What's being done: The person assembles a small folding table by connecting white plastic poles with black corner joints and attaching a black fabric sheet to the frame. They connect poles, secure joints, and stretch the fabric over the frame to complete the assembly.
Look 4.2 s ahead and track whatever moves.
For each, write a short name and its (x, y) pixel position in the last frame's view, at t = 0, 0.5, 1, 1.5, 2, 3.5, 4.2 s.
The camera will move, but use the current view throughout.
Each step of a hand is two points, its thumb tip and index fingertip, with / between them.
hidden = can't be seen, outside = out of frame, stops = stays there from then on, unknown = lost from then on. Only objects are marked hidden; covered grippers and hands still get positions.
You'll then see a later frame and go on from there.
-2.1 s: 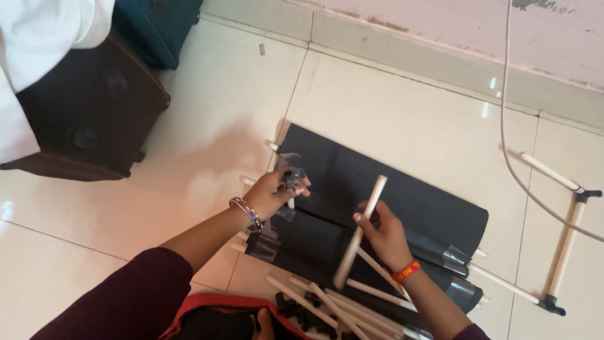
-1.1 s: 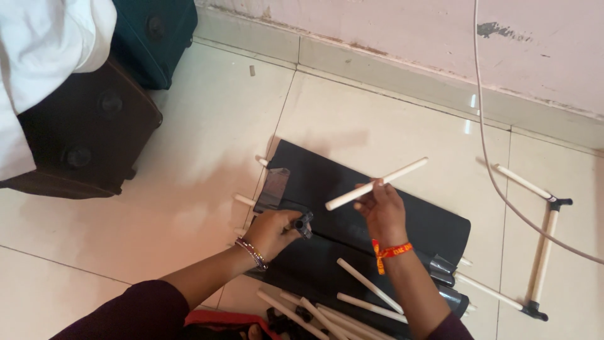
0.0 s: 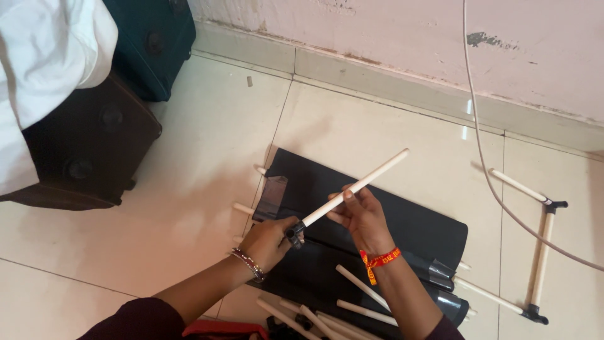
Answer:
long white plastic pole: (355, 188) (362, 181) (367, 192) (364, 191) (364, 182) (329, 156) (307, 212)
black corner joint: (296, 232) (309, 235) (311, 244) (310, 242) (315, 239) (288, 211) (261, 233)
short white plastic pole: hidden hidden hidden (261, 217) hidden hidden (222, 202)
short white plastic pole: hidden hidden hidden hidden hidden (310, 313) (325, 308)
left hand: (296, 240)/(300, 233) (306, 225)/(307, 245) (318, 235)/(303, 244) (317, 236)/(301, 242) (318, 216)/(313, 238) (293, 211)/(290, 207) (257, 247)/(262, 233)
right hand: (347, 191)/(342, 190) (359, 187)/(350, 183) (351, 201)/(345, 198) (348, 200)/(340, 197) (347, 198)/(331, 201) (310, 327)/(313, 316) (311, 312)/(304, 304)

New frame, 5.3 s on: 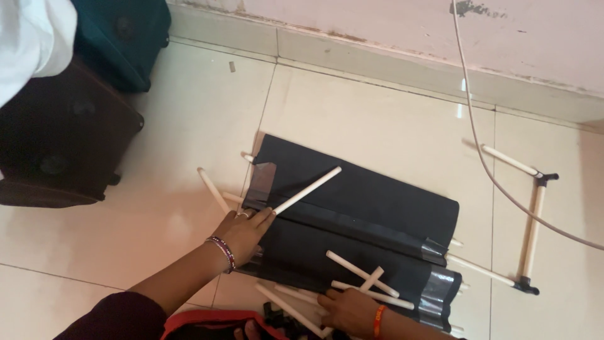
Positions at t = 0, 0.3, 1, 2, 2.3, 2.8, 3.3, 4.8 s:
black corner joint: hidden hidden (319, 245) (300, 220) (306, 219) (312, 221) (312, 216) (324, 226)
short white plastic pole: (359, 294) (359, 295) (350, 258) (325, 241) (345, 246) (353, 238) (362, 238) (351, 237)
left hand: (256, 248)/(272, 212) (258, 252)/(272, 214) (296, 266)/(317, 226) (300, 230)/(312, 205) (302, 232)/(314, 201) (303, 227)/(311, 212) (303, 219)/(313, 207) (325, 246)/(325, 214)
right hand: (336, 327)/(327, 325) (337, 327)/(329, 327) (328, 251)/(330, 246) (321, 236)/(313, 242) (324, 236)/(322, 231) (328, 232)/(328, 220) (331, 229)/(331, 217) (332, 233)/(330, 225)

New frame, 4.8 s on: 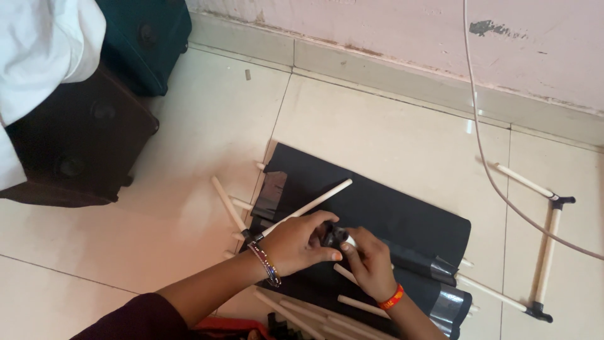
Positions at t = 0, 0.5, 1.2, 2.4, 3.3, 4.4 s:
long white plastic pole: (307, 208) (307, 208) (311, 200) (351, 203) (366, 195) (356, 173)
black corner joint: (335, 236) (328, 234) (353, 201) (414, 172) (423, 170) (415, 157)
short white plastic pole: (361, 248) (345, 250) (395, 225) hidden (399, 209) (376, 165)
left hand: (336, 257)/(337, 224) (329, 243)/(331, 231) (288, 230)/(284, 215) (299, 219)/(305, 215) (301, 220)/(310, 211) (312, 222)/(317, 211)
right hand: (342, 244)/(341, 236) (331, 245)/(333, 253) (352, 203)/(357, 194) (412, 173)/(409, 166) (418, 173)/(415, 162) (406, 148)/(401, 151)

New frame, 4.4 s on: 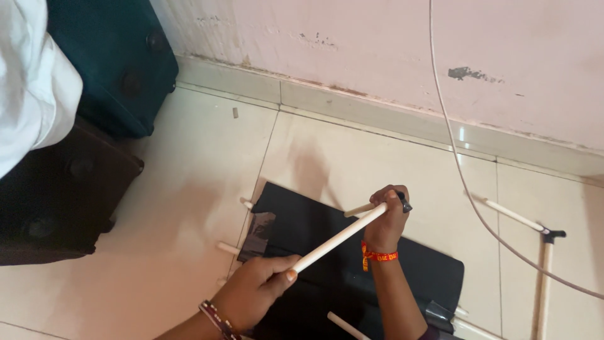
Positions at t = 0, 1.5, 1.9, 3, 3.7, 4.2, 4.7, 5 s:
long white plastic pole: (332, 244) (253, 173) (250, 174) (232, 166) (236, 170) (229, 168) stops
black corner joint: (401, 201) (286, 108) (275, 106) (254, 98) (260, 98) (253, 97) stops
short white plastic pole: (362, 209) (288, 143) (277, 139) (258, 131) stops
U-shaped white pole frame with black joints: (545, 291) (549, 288) (550, 242) (541, 294) stops
black fabric sheet with poles: (353, 250) (353, 250) (353, 250) (351, 254) (349, 256) (356, 236) (358, 223) (357, 233)
left hand: (297, 276)/(303, 261) (233, 223)/(243, 218) (235, 224)/(244, 214) (224, 216)/(234, 214) (234, 215)/(238, 219) (225, 213)/(232, 217) stops
right hand: (392, 192)/(387, 195) (532, 313)/(554, 330) (555, 281)/(596, 277) (376, 243)/(395, 219) (333, 283)/(334, 277) (373, 216)/(367, 199) (341, 251)/(339, 233) (340, 256)/(332, 243)

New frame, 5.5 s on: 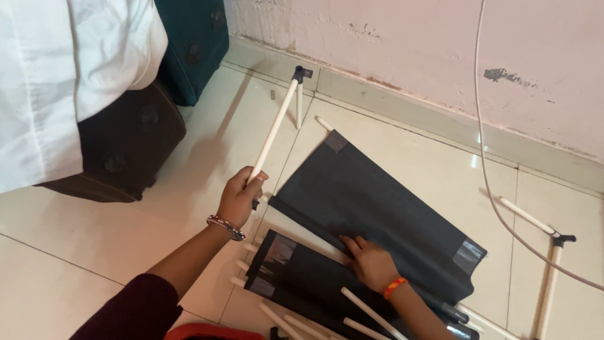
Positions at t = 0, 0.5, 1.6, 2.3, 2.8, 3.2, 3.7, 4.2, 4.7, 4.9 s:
long white plastic pole: (274, 134) (271, 129) (270, 128) (273, 129) (274, 132) (279, 132) (278, 132) (277, 130) (291, 138) (290, 136)
black corner joint: (301, 74) (300, 72) (295, 67) (298, 67) (299, 71) (307, 73) (308, 72) (307, 70) (317, 78) (318, 76)
black fabric sheet with poles: (379, 219) (376, 225) (373, 227) (375, 227) (375, 232) (374, 230) (368, 221) (365, 229) (364, 235) (364, 239)
left hand: (262, 175)/(265, 181) (253, 167)/(262, 179) (255, 167)/(265, 175) (258, 169)/(267, 177) (259, 170)/(266, 179) (263, 172)/(269, 182) (260, 173)/(267, 181) (259, 169)/(265, 177) (273, 177)/(274, 182) (277, 177)/(278, 181)
right hand: (347, 260)/(343, 234) (339, 252)/(339, 237) (346, 280)/(346, 245) (354, 267)/(351, 246) (352, 266)/(351, 248) (357, 261)/(351, 239) (350, 242)/(343, 228) (343, 244)/(335, 237) (347, 247)/(342, 237) (357, 223)/(351, 214)

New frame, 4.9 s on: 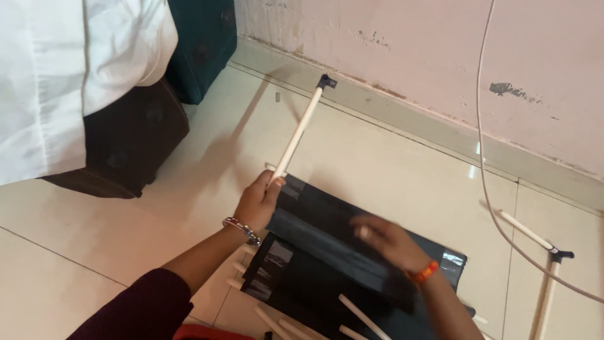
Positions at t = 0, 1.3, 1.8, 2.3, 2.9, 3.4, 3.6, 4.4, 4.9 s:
long white plastic pole: (295, 141) (293, 142) (295, 143) (295, 145) (289, 154) (271, 179) stops
black corner joint: hidden (265, 211) (267, 212) (271, 215) (259, 222) (235, 246) (234, 245) (231, 249) hidden
black corner joint: (327, 82) (330, 85) (331, 86) (328, 83) (323, 86) (326, 115) (331, 115) (331, 120) (329, 121)
black fabric sheet with poles: (365, 247) (382, 211) (386, 212) (411, 213) (400, 215) (401, 237) (400, 233) (375, 228) (368, 234)
left hand: (280, 182)/(281, 186) (271, 180)/(281, 179) (274, 181)/(282, 180) (280, 185)/(286, 181) (302, 141)/(290, 98) (328, 123)/(329, 114) (332, 123)/(333, 114) (332, 128)/(333, 121) (332, 130)/(332, 124)
right hand: (359, 231)/(353, 222) (423, 178)/(422, 162) (419, 176)/(416, 162) (432, 144)/(434, 142) (419, 164)/(424, 161) (427, 191)/(434, 187) (433, 192)/(439, 189) (426, 197)/(421, 210) (418, 203)/(416, 220)

